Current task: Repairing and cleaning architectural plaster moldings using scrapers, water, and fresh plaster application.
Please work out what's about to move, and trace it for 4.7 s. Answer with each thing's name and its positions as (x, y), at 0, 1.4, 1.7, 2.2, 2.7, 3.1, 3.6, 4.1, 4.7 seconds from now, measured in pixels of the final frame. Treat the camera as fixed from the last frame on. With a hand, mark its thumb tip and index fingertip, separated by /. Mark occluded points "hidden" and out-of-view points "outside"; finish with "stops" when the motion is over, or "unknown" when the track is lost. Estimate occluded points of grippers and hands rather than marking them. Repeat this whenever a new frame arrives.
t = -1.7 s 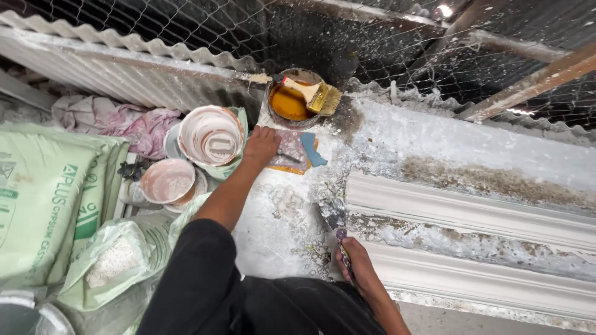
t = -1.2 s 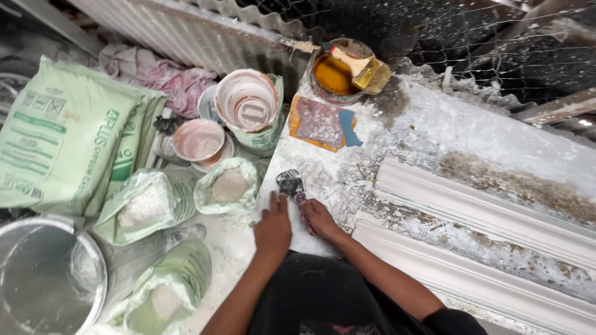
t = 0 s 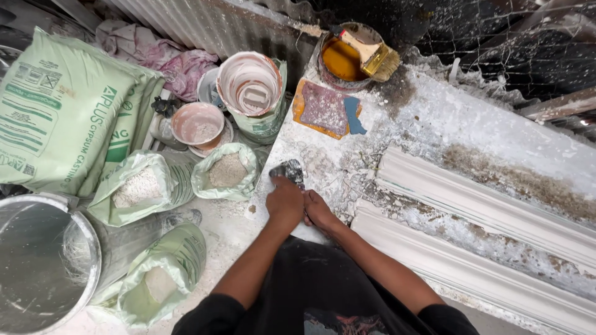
scraper with purple and yellow handle: (298, 183) hidden hidden hidden hidden (345, 192) (366, 199) (348, 189) (292, 199)
scraper with blue and black handle: (282, 179) (299, 172) (300, 172) (298, 176) (298, 180) (315, 118) (324, 100) (320, 103) (320, 103)
left hand: (304, 201)/(285, 185) (313, 197)/(302, 179) (314, 199)/(301, 178) (314, 205)/(300, 180) (314, 201)/(299, 183) (309, 137)/(315, 119) (308, 111)/(311, 94) (333, 163)/(326, 146) (289, 218)/(289, 200)
right hand: (302, 195)/(297, 200) (301, 213)/(302, 191) (303, 218)/(302, 202) (299, 213)/(300, 193) (300, 213)/(298, 194) (337, 212)/(342, 216) (369, 217)/(358, 222) (345, 206)/(340, 205) (313, 227)/(308, 219)

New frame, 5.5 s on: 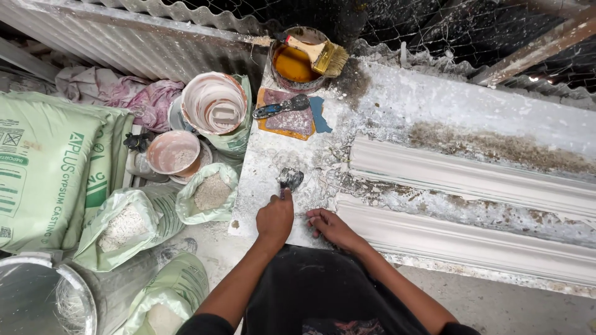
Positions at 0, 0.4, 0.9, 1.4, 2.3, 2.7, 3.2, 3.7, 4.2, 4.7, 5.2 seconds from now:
scraper with purple and yellow handle: (287, 189) (279, 187) (273, 185) (256, 180) (255, 208) (306, 203) (314, 203) (317, 187) (285, 195) (336, 195) (299, 186)
left hand: (285, 201)/(285, 187) (276, 209)/(276, 190) (271, 201)/(270, 185) (263, 197)/(249, 182) (256, 213)/(261, 212) (305, 224)/(304, 207) (314, 222)/(315, 207) (314, 203)/(315, 191) (285, 198)/(278, 188) (334, 202)/(331, 201) (303, 188)/(294, 183)
right hand: (312, 219)/(307, 215) (309, 220)/(303, 216) (309, 208)/(303, 206) (310, 211)/(303, 210) (329, 215)/(322, 214) (351, 199)/(344, 198) (356, 205)/(349, 203) (359, 201)/(352, 199) (358, 198)/(352, 196) (376, 199)/(370, 195) (374, 202)/(369, 198)

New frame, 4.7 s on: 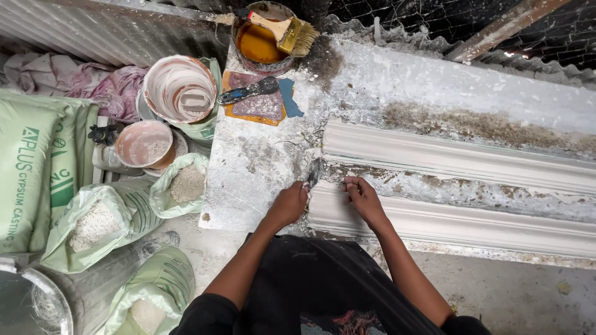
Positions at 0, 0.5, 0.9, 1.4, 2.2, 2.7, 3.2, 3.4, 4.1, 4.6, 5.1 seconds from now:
scraper with purple and yellow handle: (309, 182) (268, 176) (291, 161) (273, 151) (200, 173) (194, 171) (196, 165) (235, 158) (184, 227) (209, 175) (266, 189)
left hand: (306, 190)/(305, 189) (272, 178)/(264, 172) (291, 166)/(290, 165) (272, 159)/(264, 150) (211, 180)/(196, 168) (205, 173)/(189, 165) (207, 166)/(192, 159) (230, 169)/(213, 160) (190, 231)/(184, 223) (209, 171)/(211, 161) (263, 195)/(257, 180)
right hand: (349, 185)/(344, 181) (348, 188)/(344, 184) (348, 187)/(343, 182) (343, 186)/(338, 181) (340, 183)/(336, 180) (332, 186)/(326, 180) (326, 183)/(322, 178) (320, 184)/(316, 180) (302, 185)/(297, 183) (330, 185)/(328, 179) (359, 212)/(356, 205)

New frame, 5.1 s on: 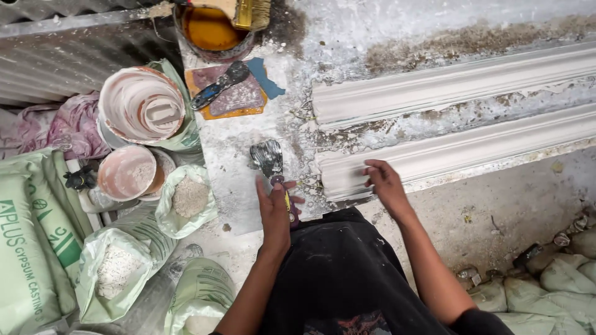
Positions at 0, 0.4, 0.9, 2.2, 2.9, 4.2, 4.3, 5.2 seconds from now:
scraper with purple and yellow handle: (277, 179) (325, 164) (390, 104) (365, 58) (276, 117) (279, 123) stops
left hand: (276, 186)/(263, 173) (336, 167)/(333, 167) (388, 116)/(372, 106) (370, 77)/(358, 79) (290, 130)/(278, 129) (208, 119)/(191, 120) (199, 115)/(185, 116) (209, 116)/(191, 114)
right hand: (372, 168)/(366, 163) (363, 181)/(355, 163) (412, 113)/(402, 97) (385, 69)/(377, 52) (430, 116)/(417, 108) (415, 201)/(404, 196) (416, 202)/(407, 197) (411, 197)/(404, 193)

